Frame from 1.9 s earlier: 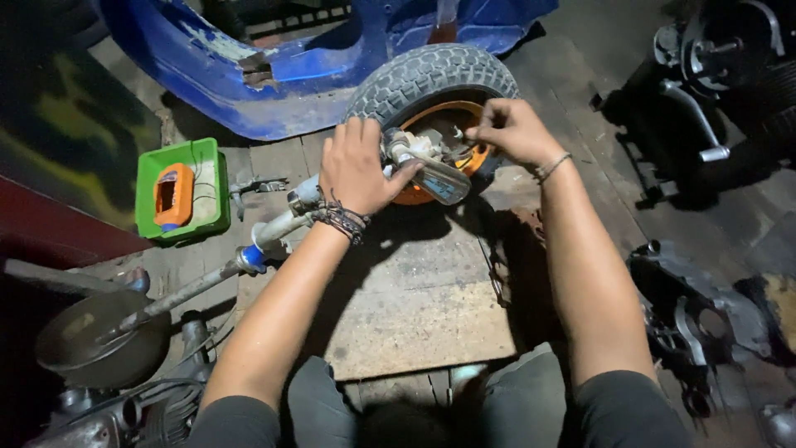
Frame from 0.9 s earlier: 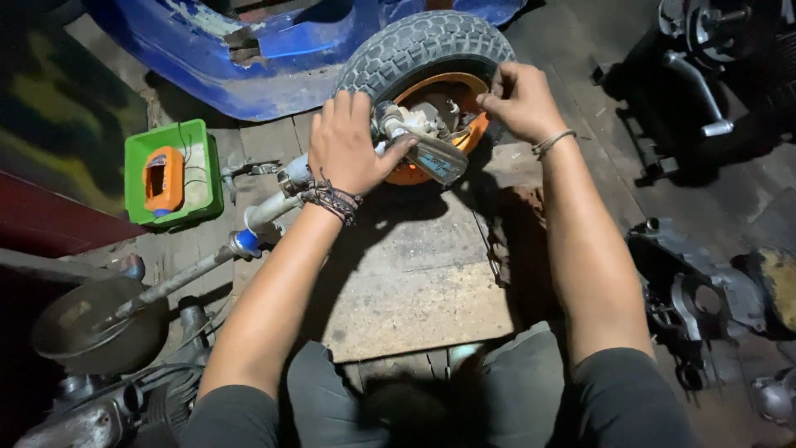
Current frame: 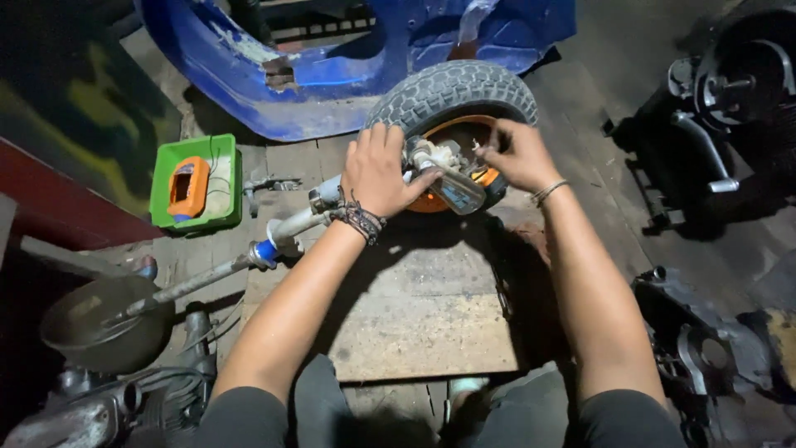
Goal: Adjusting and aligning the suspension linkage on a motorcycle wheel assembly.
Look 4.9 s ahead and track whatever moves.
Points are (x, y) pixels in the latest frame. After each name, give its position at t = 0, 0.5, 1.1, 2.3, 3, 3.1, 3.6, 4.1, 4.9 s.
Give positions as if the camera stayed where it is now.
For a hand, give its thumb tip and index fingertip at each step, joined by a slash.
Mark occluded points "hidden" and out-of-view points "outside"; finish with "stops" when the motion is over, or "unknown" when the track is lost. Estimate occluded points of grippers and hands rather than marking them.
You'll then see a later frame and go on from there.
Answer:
small metal hand tool: (480, 151) (495, 138) (507, 143) (489, 153) (488, 156) (482, 153) (480, 161) (494, 146) (487, 162)
left hand: (441, 174)/(398, 152) (441, 170)/(399, 148) (438, 169)/(396, 135) stops
right hand: (484, 152)/(492, 147) (491, 141)/(503, 138) (504, 135)/(516, 137) (480, 155)/(485, 148) (480, 157)/(486, 155) (478, 156)/(485, 153) (475, 164)/(482, 164) (490, 149)/(495, 149) (486, 161)/(488, 161)

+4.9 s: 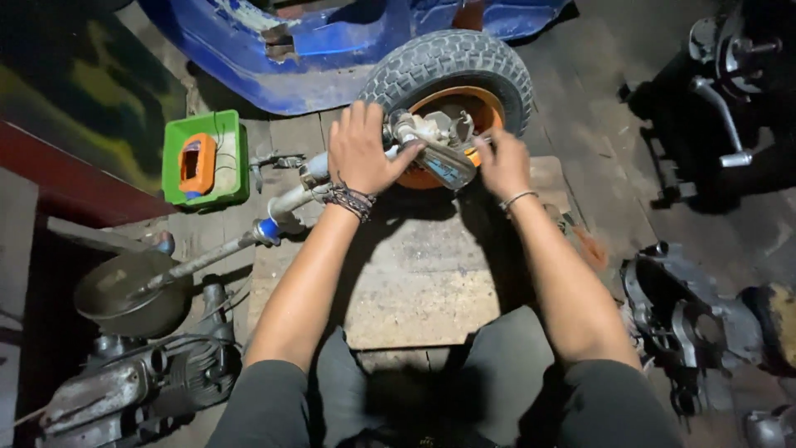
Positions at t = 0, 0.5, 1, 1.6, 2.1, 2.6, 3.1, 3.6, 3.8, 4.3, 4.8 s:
small metal hand tool: (480, 142) (487, 131) (497, 129) (476, 136) (494, 125) (480, 136) (485, 136) (493, 134) (474, 144) (499, 135) (501, 145)
right hand: (478, 141)/(481, 141) (484, 127)/(490, 129) (505, 127)/(511, 139) (472, 139)/(479, 138) (497, 124)/(503, 129) (480, 138)/(486, 136) (491, 130)/(493, 134) (498, 130)/(505, 142) (470, 143)/(480, 155) (492, 126)/(488, 141) (495, 138)/(505, 154)

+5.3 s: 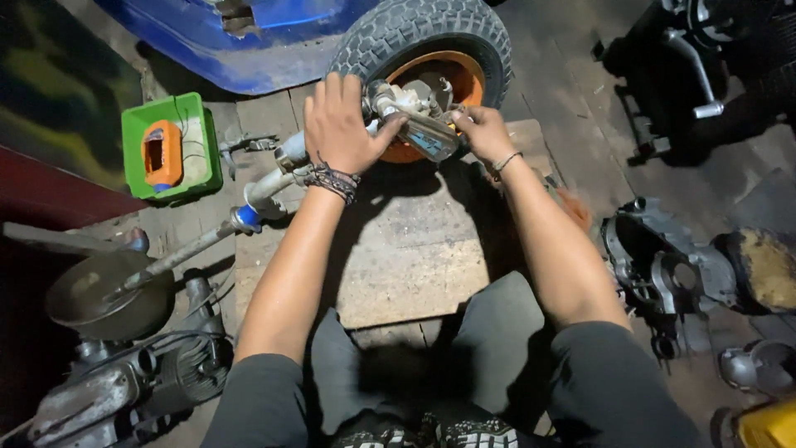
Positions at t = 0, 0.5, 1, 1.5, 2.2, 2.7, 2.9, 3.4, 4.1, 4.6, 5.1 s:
scooter wheel and fork assembly with orange rim: (403, 97) (405, 99) (404, 97) (403, 96) (397, 98) (399, 98) (402, 98) (408, 99) (408, 114) stops
small metal hand tool: (460, 113) (475, 92) (461, 119) (456, 103) (453, 115) (444, 95) (463, 101) (465, 110) (447, 105) (443, 96) (462, 100)
left hand: (404, 113)/(356, 94) (405, 120)/(362, 95) (405, 113)/(356, 96) (405, 114)/(359, 97) (404, 121)/(358, 101) (408, 122)/(361, 99) (407, 120)/(361, 97) (408, 116)/(362, 98) (412, 138)/(368, 117) stops
right hand: (453, 112)/(472, 128) (471, 95)/(470, 109) (457, 116)/(461, 133) (452, 97)/(460, 113) (455, 119)/(450, 117) (442, 86)/(447, 98) (462, 98)/(464, 102) (451, 109)/(458, 124) (436, 106)/(443, 119) (431, 100)/(445, 115) (459, 99)/(465, 104)

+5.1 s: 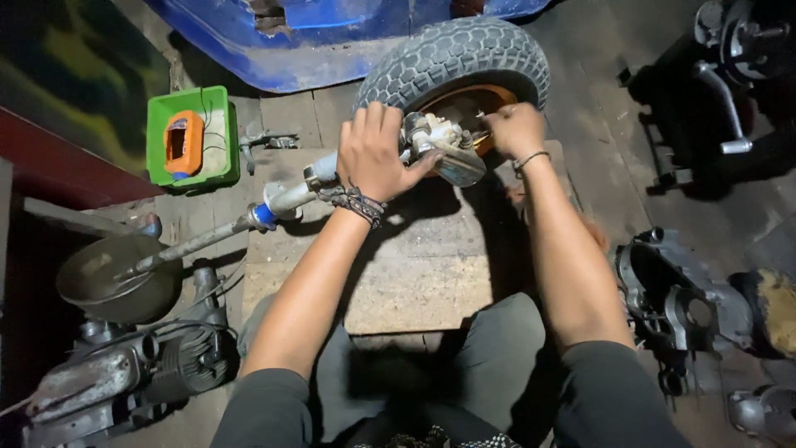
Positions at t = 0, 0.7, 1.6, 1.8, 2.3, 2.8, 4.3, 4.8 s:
small metal hand tool: (490, 117) (480, 107) (480, 114) (488, 112) (482, 115) (475, 111) (486, 105) (480, 112)
right hand: (487, 115)/(492, 120) (473, 107)/(477, 120) (471, 121)/(482, 130) (478, 110)/(486, 117) (479, 115)/(479, 129) (469, 111)/(477, 125) (482, 107)/(496, 116) (477, 115)/(488, 127)

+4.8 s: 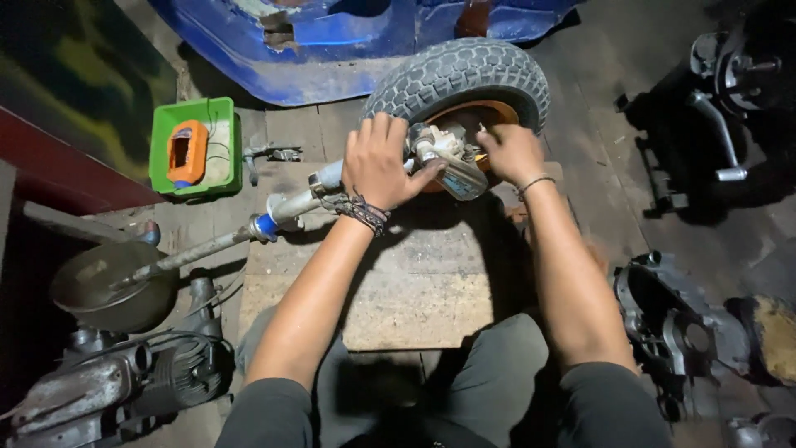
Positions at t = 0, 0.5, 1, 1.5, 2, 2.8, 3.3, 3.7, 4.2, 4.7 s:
small metal hand tool: (484, 132) (478, 131) (500, 119) (492, 133) (484, 135) (496, 126) (478, 128) (490, 125) (479, 125) (475, 121)
right hand: (481, 134)/(491, 146) (472, 133)/(478, 145) (495, 121)/(500, 137) (491, 134)/(504, 149) (480, 139)/(488, 150) (490, 127)/(499, 137) (469, 129)/(480, 139) (479, 128)/(489, 129) (472, 127)/(474, 134) (468, 131)/(472, 127)

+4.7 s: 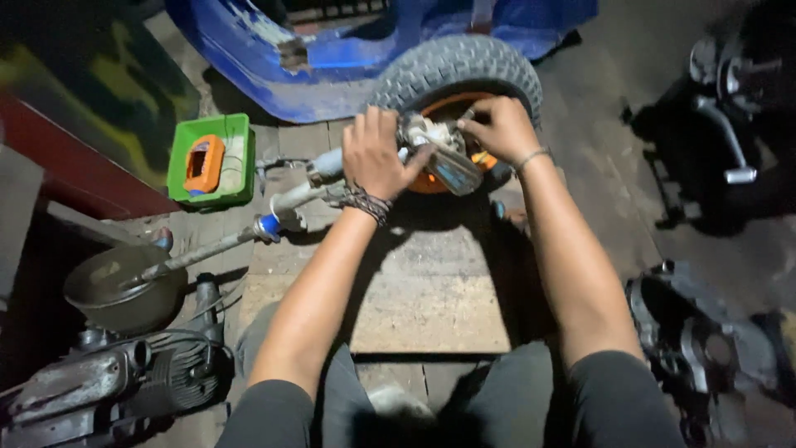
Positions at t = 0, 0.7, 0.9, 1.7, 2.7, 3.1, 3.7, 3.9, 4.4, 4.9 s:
right hand: (461, 125)/(465, 123) (468, 130)/(470, 134) (460, 129)/(462, 131) (463, 125)/(465, 121) (466, 131)/(473, 133) (471, 122)/(473, 120) (466, 131)/(472, 130) (460, 108)/(463, 111) (476, 129)/(483, 128) (466, 118)/(468, 119)

